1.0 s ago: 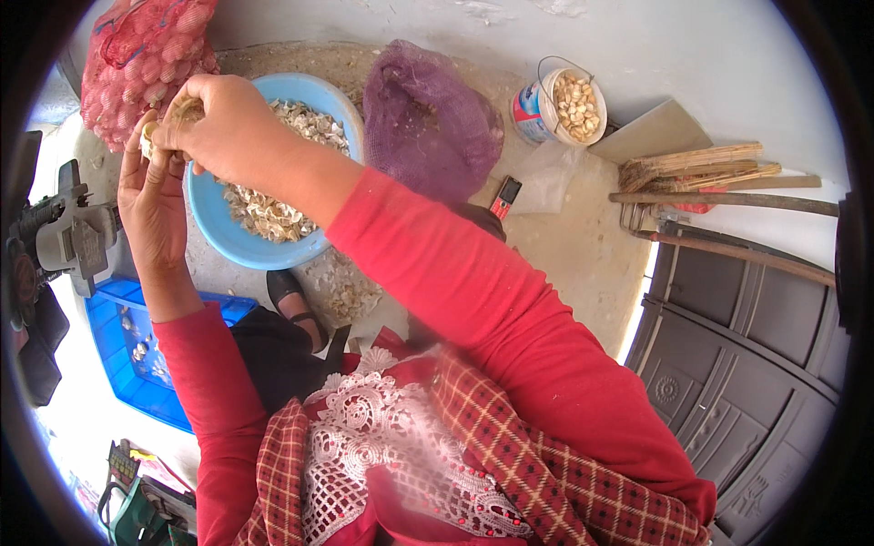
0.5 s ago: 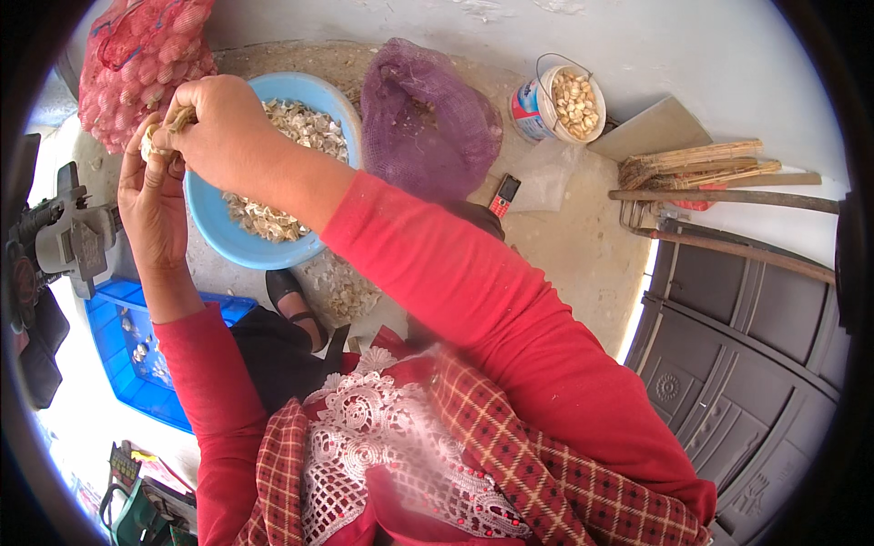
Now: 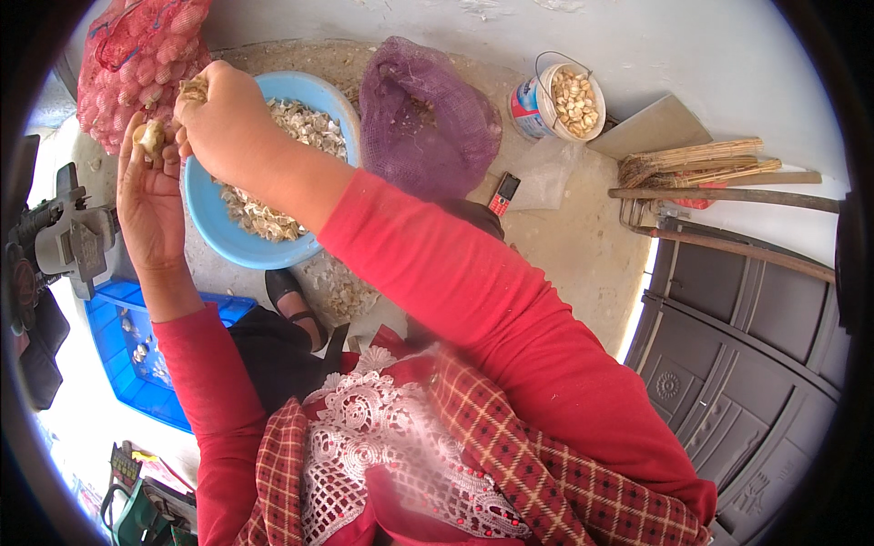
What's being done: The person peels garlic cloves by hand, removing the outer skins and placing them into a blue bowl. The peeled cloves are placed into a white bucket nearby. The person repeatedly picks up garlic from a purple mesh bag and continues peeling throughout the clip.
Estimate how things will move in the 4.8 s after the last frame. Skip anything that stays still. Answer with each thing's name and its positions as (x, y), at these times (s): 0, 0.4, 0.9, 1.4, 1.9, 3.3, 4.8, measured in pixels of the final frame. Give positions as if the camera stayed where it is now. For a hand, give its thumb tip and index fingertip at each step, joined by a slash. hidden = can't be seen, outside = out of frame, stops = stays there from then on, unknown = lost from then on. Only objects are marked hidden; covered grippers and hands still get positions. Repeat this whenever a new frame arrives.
garlic bulb: (150, 136) (151, 140) (157, 146) (174, 124) (183, 128) (182, 134) hidden
dry brown garlic stalk: (194, 90) (183, 96) (169, 101) hidden hidden hidden hidden
left hand: (134, 152)/(143, 118) (135, 159)/(145, 121) (137, 156)/(144, 127) (181, 136)/(174, 102) (202, 133)/(192, 118) (166, 132)/(177, 112) (172, 134)/(176, 120)
right hand: (193, 108)/(189, 102) (176, 116)/(172, 107) (159, 126)/(168, 130) (190, 124)/(195, 93) (180, 103)/(188, 104) (181, 133)/(192, 114) (191, 140)/(193, 117)

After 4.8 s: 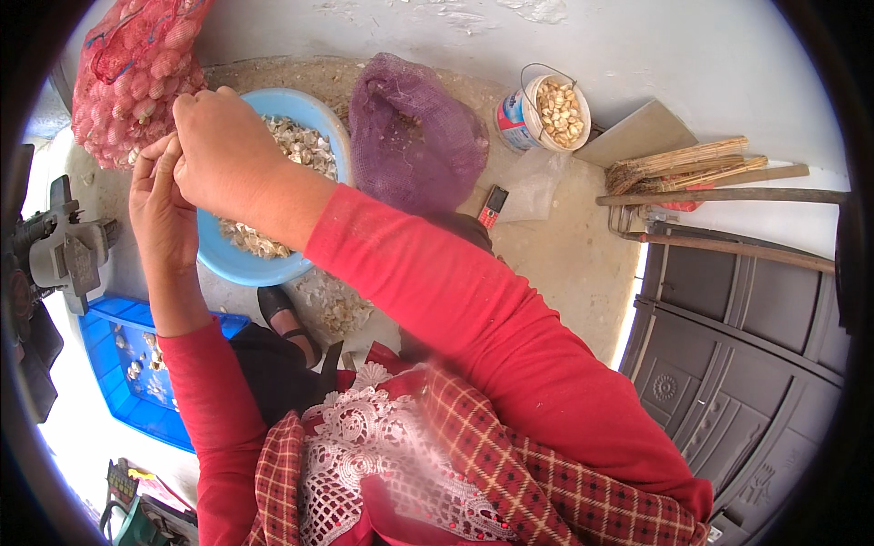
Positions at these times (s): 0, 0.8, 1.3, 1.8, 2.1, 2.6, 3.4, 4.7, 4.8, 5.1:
garlic bulb: hidden (178, 139) (179, 140) (180, 144) (179, 150) (162, 156) (156, 147) (170, 139) stops
left hand: (167, 150)/(171, 135) (159, 150)/(163, 134) (163, 150)/(171, 133) (162, 153)/(170, 137) (158, 154)/(166, 137) (129, 162)/(149, 135) (154, 153)/(151, 128) (153, 154)/(153, 141) (154, 153)/(154, 140) (158, 157)/(160, 143)
right hand: (185, 156)/(187, 132) (180, 150)/(184, 131) (186, 145)/(192, 135) (186, 155)/(193, 142) (183, 150)/(190, 140) (162, 127)/(162, 133) (163, 150)/(178, 143) (172, 152)/(177, 139) (173, 151)/(177, 139) (173, 159)/(178, 149)

